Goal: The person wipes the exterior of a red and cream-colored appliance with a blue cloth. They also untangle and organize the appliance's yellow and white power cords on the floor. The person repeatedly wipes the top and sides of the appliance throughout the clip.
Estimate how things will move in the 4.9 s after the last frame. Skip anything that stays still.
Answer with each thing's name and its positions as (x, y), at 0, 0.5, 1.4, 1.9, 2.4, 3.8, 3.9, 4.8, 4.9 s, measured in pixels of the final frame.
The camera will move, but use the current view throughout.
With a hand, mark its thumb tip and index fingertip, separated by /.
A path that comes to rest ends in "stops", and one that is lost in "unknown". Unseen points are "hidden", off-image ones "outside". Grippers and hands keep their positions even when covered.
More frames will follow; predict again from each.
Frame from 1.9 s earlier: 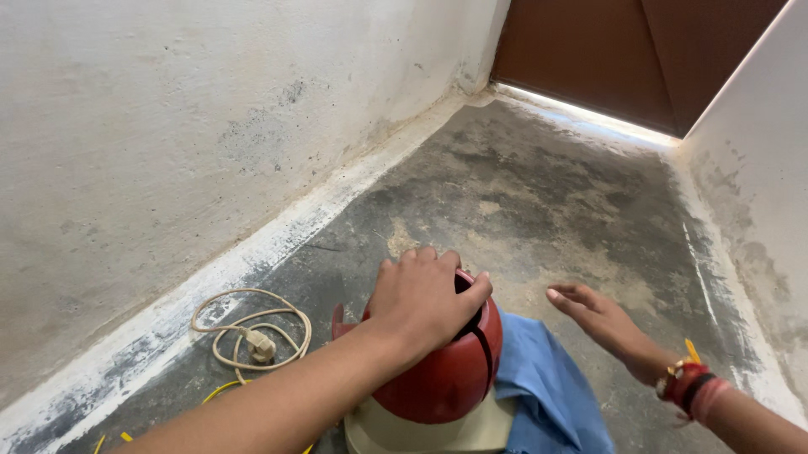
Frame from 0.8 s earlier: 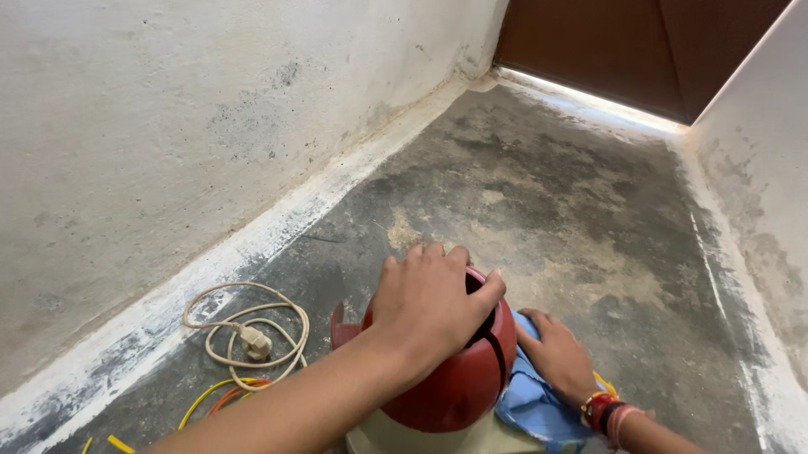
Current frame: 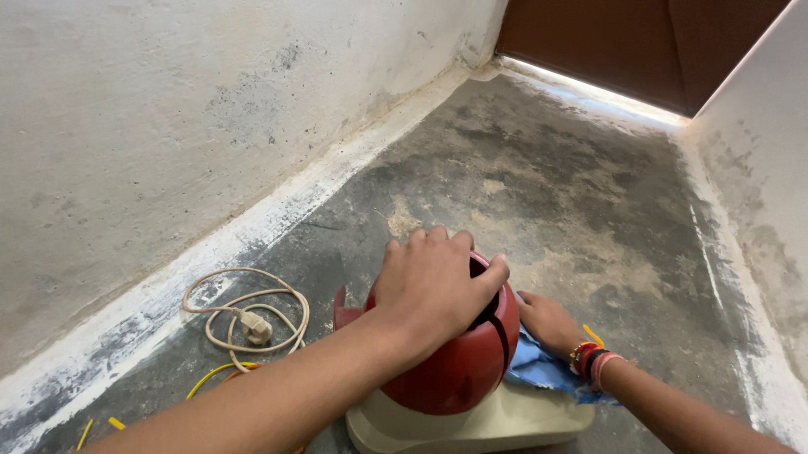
blue cloth: (540, 363) (536, 386) (583, 330) (557, 373) (632, 352) (551, 339) (555, 352) (568, 386) (559, 385)
right hand: (512, 295)/(513, 302) (513, 402)/(536, 371) (604, 308)/(574, 315) (533, 442)/(513, 355) (675, 269)/(672, 256) (528, 376)/(520, 328) (528, 403)/(511, 352) (537, 385)/(549, 338) (538, 380)/(550, 337)

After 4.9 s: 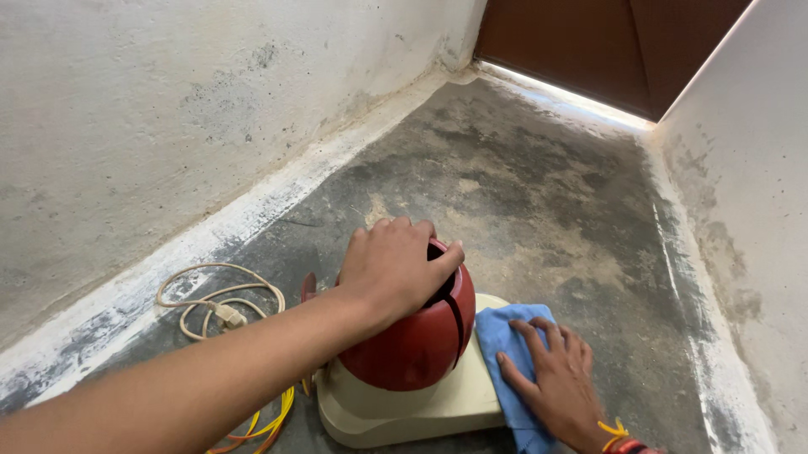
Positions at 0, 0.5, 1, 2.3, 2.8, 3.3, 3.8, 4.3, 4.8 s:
blue cloth: (515, 356) (489, 325) (529, 357) (436, 425) (385, 409) (481, 387) (358, 403) (395, 390) (332, 311)
left hand: (458, 248)/(424, 248) (461, 247)/(426, 248) (461, 246)/(426, 250) (466, 241)/(431, 243) (467, 237)/(433, 243) (463, 240)/(429, 243) (462, 241)/(430, 248) (433, 233)/(437, 223) (265, 279)/(289, 305)
right hand: (506, 361)/(518, 322) (443, 298)/(430, 276) (528, 315)/(529, 316) outside/(425, 445) (406, 450)/(353, 439) (502, 430)/(456, 427) (339, 441)/(314, 405) outside/(335, 436) (327, 403)/(337, 391)

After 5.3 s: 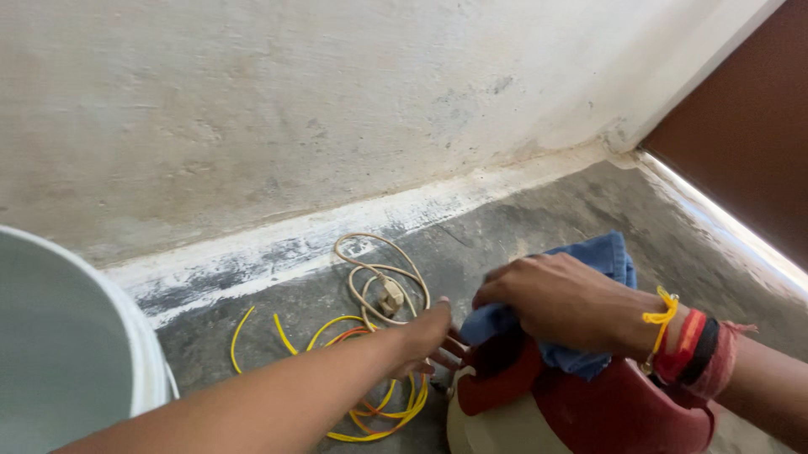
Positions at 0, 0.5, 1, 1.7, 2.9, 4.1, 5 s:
blue cloth: (574, 296) (551, 311) (512, 322) (556, 269) (606, 268) (538, 272) (517, 289)
left hand: (451, 301)/(470, 346) (450, 294)/(461, 340) (453, 290)/(473, 361) (462, 312)/(475, 346) (456, 314)/(478, 346) (466, 365)/(479, 345) (466, 356)/(470, 340)
right hand: (518, 313)/(476, 306) (499, 316)/(488, 311) (486, 327)/(475, 321) (492, 358)/(469, 339) (498, 328)/(506, 305) (479, 343)/(464, 327) (500, 335)/(475, 350)

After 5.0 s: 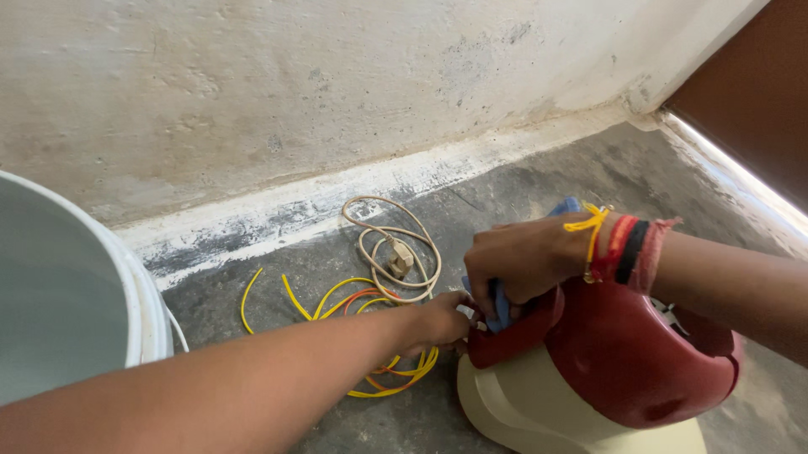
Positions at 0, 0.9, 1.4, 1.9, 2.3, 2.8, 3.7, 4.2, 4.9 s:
blue cloth: (537, 259) (531, 242) (533, 265) (634, 272) (591, 288) (620, 279) (618, 256) (589, 259) (683, 262)
left hand: (478, 329)/(482, 314) (474, 335)/(486, 329) (472, 314)/(474, 320) (557, 268)/(543, 265) (538, 250)/(533, 271) (554, 277)/(528, 268) (547, 282)/(482, 267) (544, 281)/(492, 273) (542, 281)/(521, 319)
right hand: (517, 307)/(489, 322) (514, 315)/(489, 328) (508, 293)/(496, 272) (607, 293)/(570, 281) (560, 325)/(548, 295) (561, 278)/(555, 256) (554, 276)/(538, 270) (546, 276)/(526, 274) (570, 271)/(566, 253)

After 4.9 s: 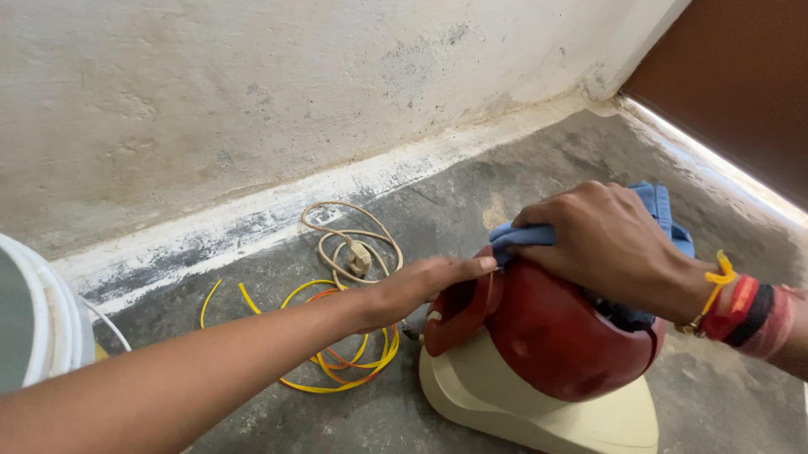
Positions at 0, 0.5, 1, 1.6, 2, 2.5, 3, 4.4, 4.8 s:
blue cloth: (606, 230) (618, 261) (600, 298) (523, 364) (567, 338) (501, 368) (613, 305) (639, 366) (583, 398)
left hand: (483, 262)/(472, 300) (479, 253)/(478, 293) (461, 241)/(480, 257) (482, 267)/(469, 251) (482, 268)/(475, 253) (480, 264)/(467, 247) (479, 264)/(467, 248) (526, 279)/(494, 202) (555, 326)/(567, 261)
right hand: (507, 250)/(506, 233) (516, 286)/(516, 253) (503, 314)/(499, 289) (454, 370)/(455, 361) (496, 359)/(481, 334) (456, 390)/(433, 369) (555, 333)/(575, 299) (596, 377)/(628, 360) (562, 393)/(569, 370)

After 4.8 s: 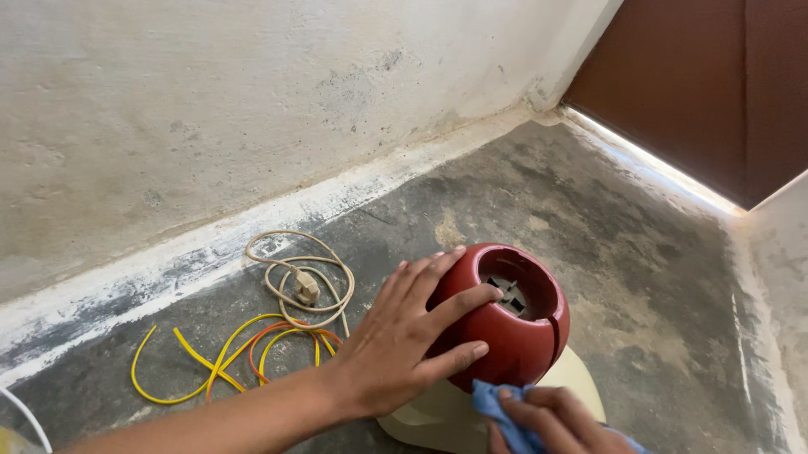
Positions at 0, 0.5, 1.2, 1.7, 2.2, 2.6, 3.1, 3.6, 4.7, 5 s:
blue cloth: (524, 419) (586, 389) (614, 364) (598, 343) (621, 319) (660, 347) (656, 351) (602, 329) (646, 347) (602, 358)
left hand: (481, 353)/(490, 287) (478, 355)/(489, 287) (470, 356)/(466, 265) (471, 395)/(457, 266) (474, 391)/(458, 267) (473, 391)/(460, 266) (457, 402)/(457, 266) stops
right hand: (505, 415)/(509, 391) (556, 381)/(578, 379) (601, 321)/(612, 312) (562, 327)/(527, 306) (531, 296)/(507, 283) (585, 322)/(540, 330) (559, 320)/(561, 321) (509, 294)/(506, 285) (555, 310)/(553, 310) (510, 296)/(504, 283)

